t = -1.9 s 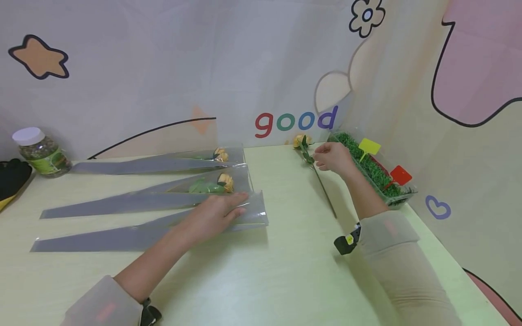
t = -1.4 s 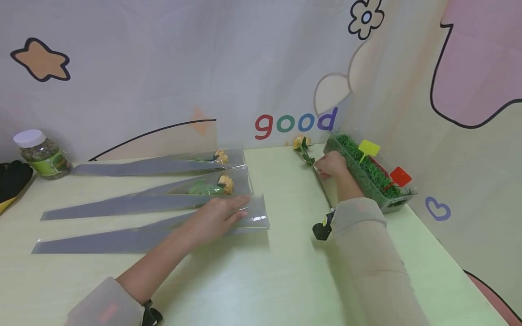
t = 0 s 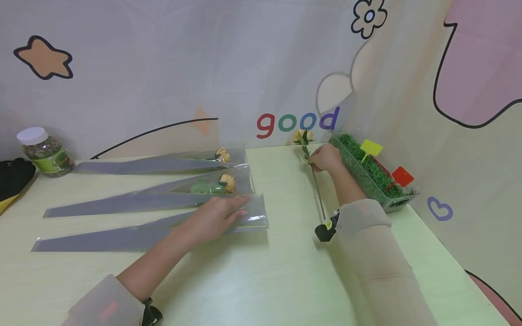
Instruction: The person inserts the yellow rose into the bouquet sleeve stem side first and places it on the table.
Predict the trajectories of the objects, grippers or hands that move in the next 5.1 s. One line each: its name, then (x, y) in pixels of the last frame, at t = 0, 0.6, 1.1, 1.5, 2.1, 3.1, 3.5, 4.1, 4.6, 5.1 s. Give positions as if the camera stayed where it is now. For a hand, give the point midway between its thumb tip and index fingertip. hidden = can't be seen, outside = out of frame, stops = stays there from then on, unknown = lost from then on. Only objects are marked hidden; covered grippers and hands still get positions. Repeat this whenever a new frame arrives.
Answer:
yellow rose: (308, 157) (300, 155) (305, 150) (311, 151) (331, 146) (323, 157) (320, 158) (311, 167) (304, 169) (300, 171)
right hand: (310, 162) (300, 165) (302, 158) (307, 160) (326, 154) (317, 157) (315, 159) (311, 167) (308, 167) (306, 167)

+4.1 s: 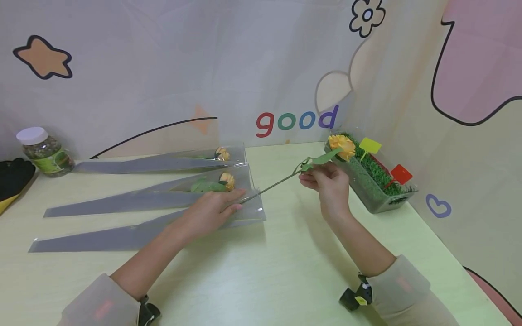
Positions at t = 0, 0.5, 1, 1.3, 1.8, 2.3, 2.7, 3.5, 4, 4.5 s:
yellow rose: (310, 165) (304, 167) (299, 169) (293, 172) (284, 175) (277, 177) (272, 179) (268, 180) (262, 183) (263, 183)
right hand: (310, 166) (308, 165) (306, 165) (301, 165) (296, 168) (290, 171) (283, 173) (287, 165) (281, 173) (290, 169)

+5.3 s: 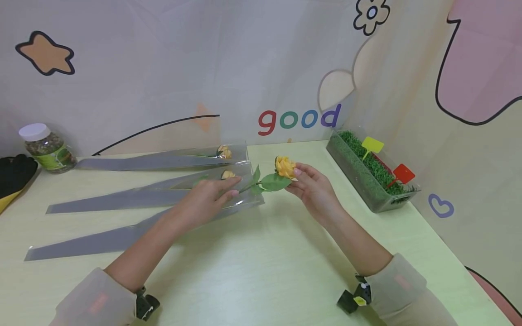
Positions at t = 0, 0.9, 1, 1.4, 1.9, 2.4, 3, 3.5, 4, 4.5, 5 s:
yellow rose: (259, 183) (255, 186) (253, 187) (249, 190) (251, 190) (250, 190) (246, 192) (242, 197) (234, 202) (231, 203) hidden
right hand: (293, 167) (279, 176) (278, 177) (272, 180) (270, 183) (267, 183) (263, 184) (260, 182) (254, 182) (250, 184) unknown

